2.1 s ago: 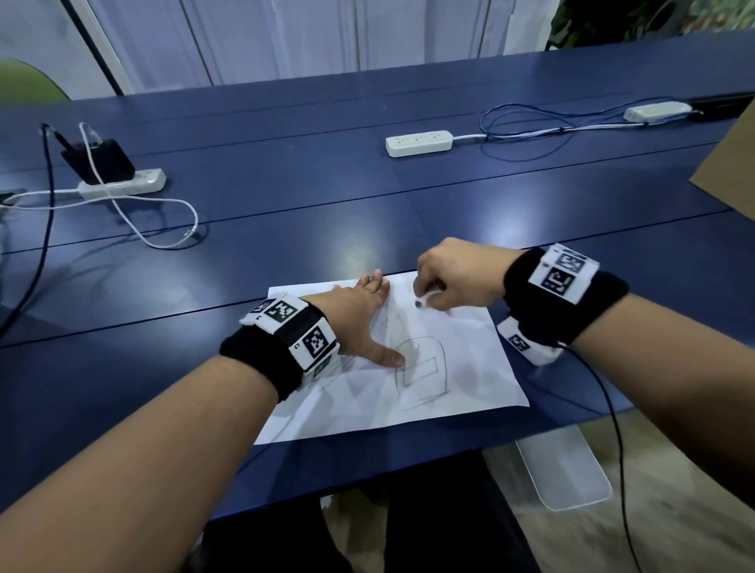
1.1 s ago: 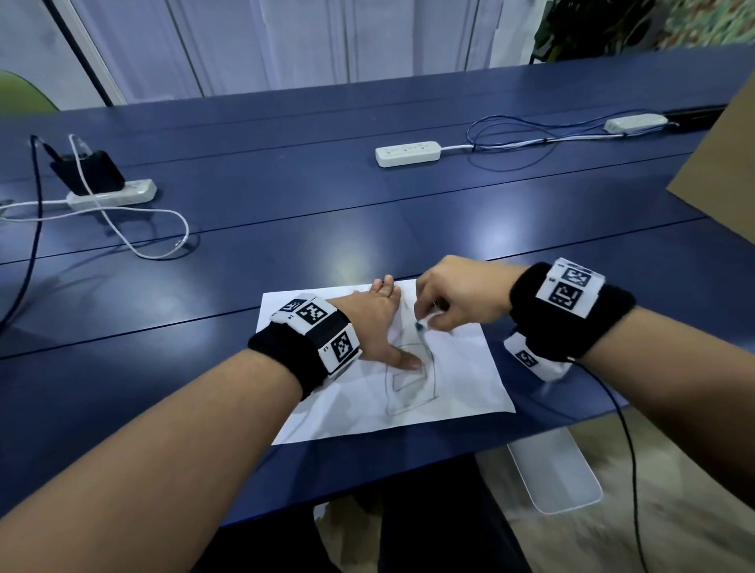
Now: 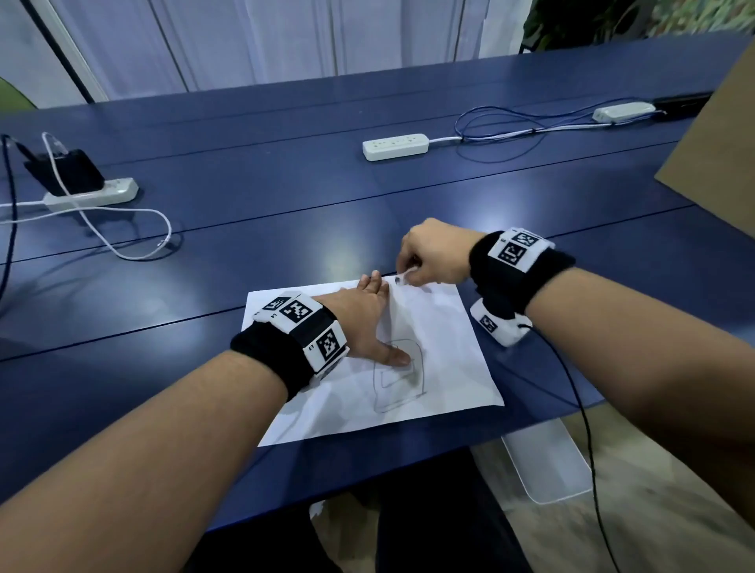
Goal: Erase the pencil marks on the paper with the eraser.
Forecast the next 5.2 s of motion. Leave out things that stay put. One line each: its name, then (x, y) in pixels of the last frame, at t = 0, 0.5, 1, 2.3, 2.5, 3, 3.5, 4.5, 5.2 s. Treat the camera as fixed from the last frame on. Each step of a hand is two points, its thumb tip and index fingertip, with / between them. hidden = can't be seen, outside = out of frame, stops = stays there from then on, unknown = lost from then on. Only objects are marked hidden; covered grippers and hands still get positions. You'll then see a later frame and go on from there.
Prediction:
small white eraser: (402, 276) (405, 277) (409, 277) (416, 275) (420, 301) (421, 296) (424, 281) (419, 295) (421, 307)
left hand: (410, 361)/(384, 275) (410, 360)/(384, 275) (410, 362)/(384, 275) (410, 362)/(384, 274) (408, 361)/(383, 274) (410, 360)/(384, 274) (411, 361)/(383, 275) (411, 363)/(402, 279) (408, 362)/(397, 280)
right hand: (408, 280)/(406, 279) (410, 278)/(409, 277) (414, 280)/(415, 281) (416, 277)/(423, 279) (428, 302)/(433, 305) (428, 295)/(425, 296) (430, 281)/(426, 282) (430, 296)/(431, 297) (430, 303)/(428, 305)

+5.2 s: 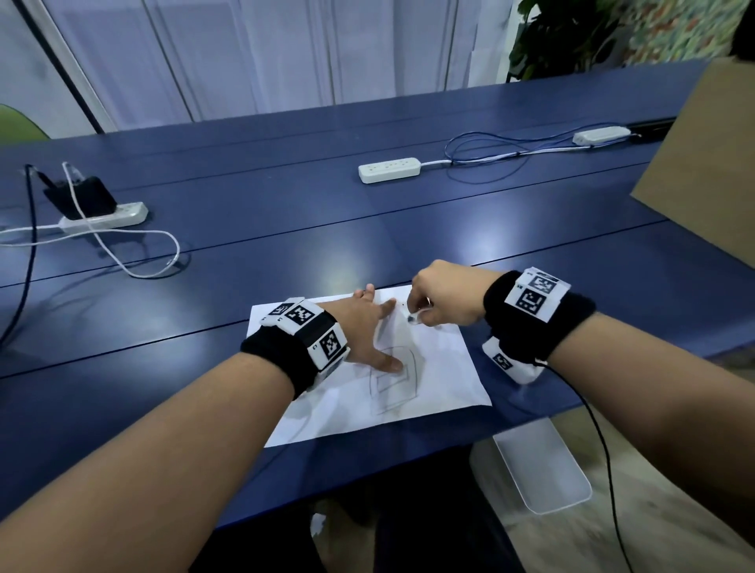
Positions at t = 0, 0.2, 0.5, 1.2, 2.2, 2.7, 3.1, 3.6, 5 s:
small white eraser: (414, 317) (418, 305) (407, 319) (386, 361) (385, 368) (382, 384) (380, 385) (384, 375) (392, 373)
white paper sheet with pencil drawing: (362, 359) (361, 346) (360, 344) (359, 336) stops
left hand: (403, 368)/(392, 292) (360, 313)/(361, 283) (367, 327)/(338, 331) (367, 390)/(363, 313) stops
right hand: (422, 312)/(421, 315) (419, 304)/(428, 308) (409, 316)/(410, 320) (397, 360)/(393, 359) (395, 367)/(396, 371) (393, 384)/(384, 381) (395, 391)/(393, 388) (395, 376)/(396, 375) (403, 373)/(397, 372)

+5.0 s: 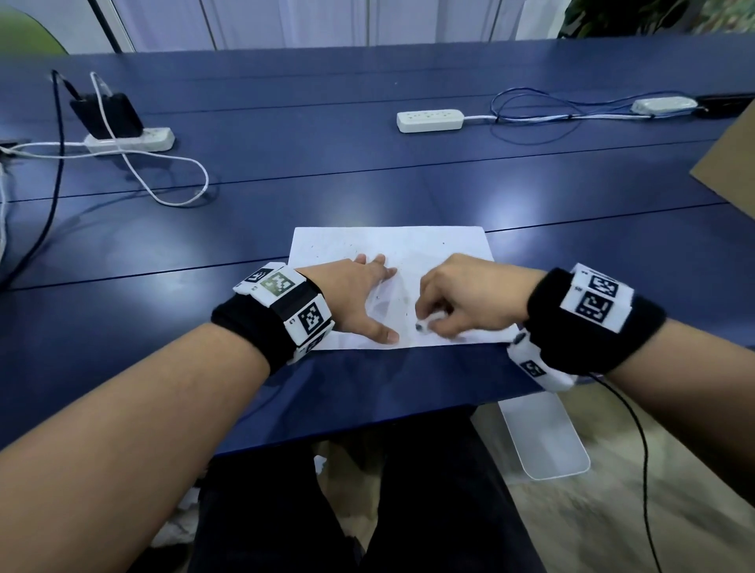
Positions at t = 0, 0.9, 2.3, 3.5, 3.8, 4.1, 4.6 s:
small white eraser: (423, 325) (432, 332) (431, 268) (426, 281) (434, 302) (434, 278) (436, 305)
left hand: (395, 341)/(394, 264) (397, 341)/(394, 264) (423, 331)/(406, 263) (424, 330)/(410, 258) (423, 332)/(413, 258) (423, 332)/(420, 261) (423, 332)/(420, 261)
right hand: (436, 326)/(428, 325) (445, 334)/(435, 332) (436, 270)/(435, 272) (434, 281)/(428, 286) (449, 302)/(445, 308) (445, 280)/(445, 285) (448, 304)/(439, 306)

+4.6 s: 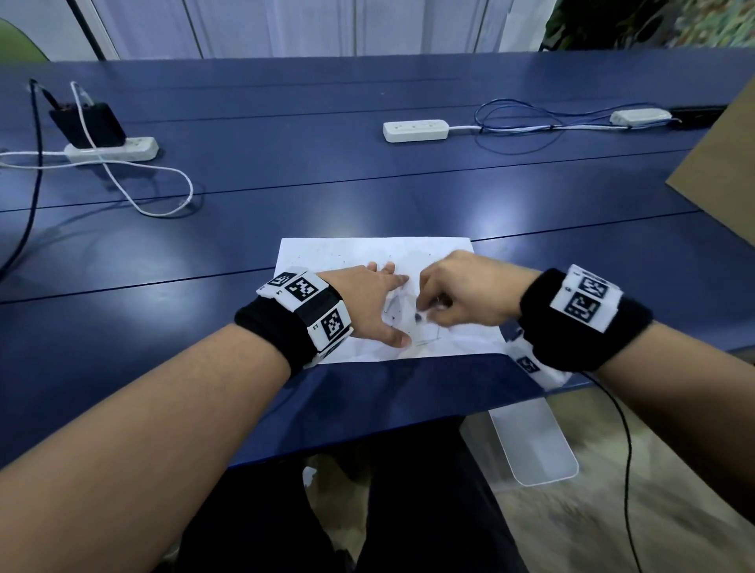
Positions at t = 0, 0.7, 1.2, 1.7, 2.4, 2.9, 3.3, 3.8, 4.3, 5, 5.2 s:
small white eraser: (422, 315) (429, 281) (431, 287) (440, 309) (441, 290) (444, 305) (444, 312) (440, 337) (433, 344) (431, 315) (427, 331)
right hand: (434, 314)/(426, 316) (432, 282)/(439, 287) (435, 287)/(440, 294) (445, 309)/(442, 312) (448, 291)/(457, 294) (454, 309)/(457, 312) (449, 317)/(454, 322) (451, 340)/(445, 342) (444, 344)/(435, 343) (440, 321)/(435, 319) (441, 336)/(434, 336)

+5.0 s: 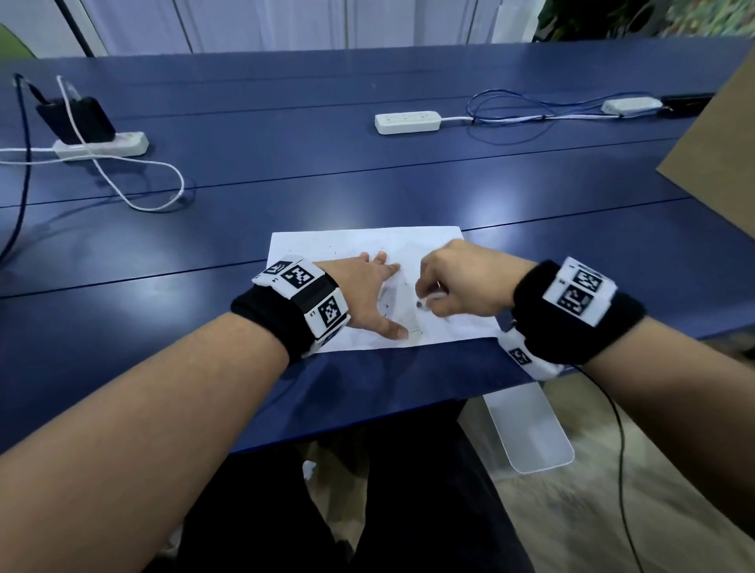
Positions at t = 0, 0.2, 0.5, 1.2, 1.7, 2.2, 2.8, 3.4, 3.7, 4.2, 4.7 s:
small white eraser: (423, 302) (420, 318) (418, 324) (422, 338) (413, 321) (413, 308) (404, 304) (397, 322) (414, 324) (434, 295) (347, 281)
white paper sheet with pencil drawing: (373, 286) (373, 286) (373, 286) (373, 286) (373, 286) (373, 286) (373, 286) (373, 286) (374, 296) (419, 286) (424, 281)
left hand: (406, 336)/(398, 258) (405, 336)/(397, 259) (406, 335)/(398, 258) (393, 339)/(389, 285) (393, 338)/(387, 284) (394, 337)/(388, 283) (395, 338)/(386, 288) (396, 339)/(386, 288) (364, 292)/(367, 260) (324, 308)/(327, 254) (350, 337)/(350, 261)
right hand: (433, 308)/(428, 307) (433, 322)/(427, 324) (431, 326)/(428, 327) (433, 342)/(428, 341) (426, 325)/(424, 327) (422, 313)/(425, 317) (411, 307)/(411, 312) (409, 324)/(402, 326) (425, 321)/(413, 319) (433, 297)/(435, 297) (355, 283)/(346, 282)

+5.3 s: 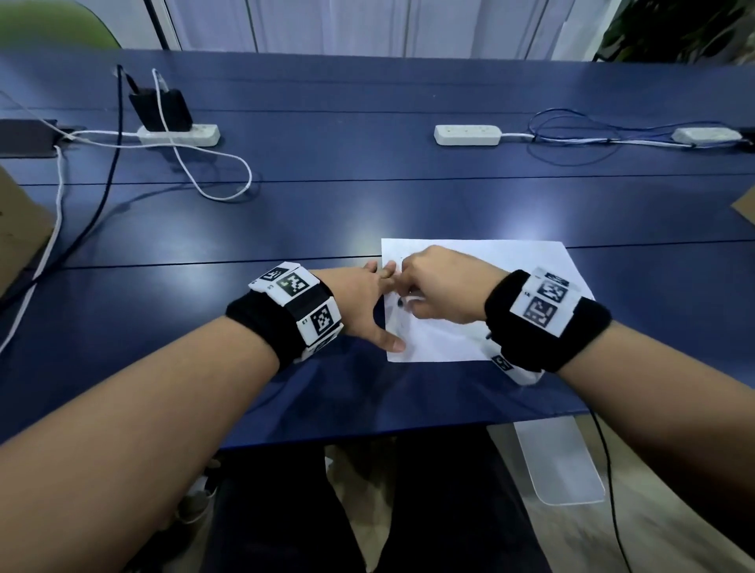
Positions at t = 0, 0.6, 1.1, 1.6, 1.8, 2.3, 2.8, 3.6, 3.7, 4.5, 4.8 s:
small white eraser: (403, 301) (405, 333) (412, 328) (415, 300) (414, 313) (420, 333) (423, 328) (428, 329) (426, 308) (427, 332) (432, 302)
right hand: (411, 305)/(413, 307) (417, 341)/(411, 341) (423, 329)/(419, 329) (425, 304)/(431, 311) (426, 315)/(424, 317) (433, 332)/(428, 333) (434, 330)/(432, 333) (441, 331)/(444, 333) (435, 310)/(444, 315) (440, 334)/(438, 337) (442, 302)/(455, 309)

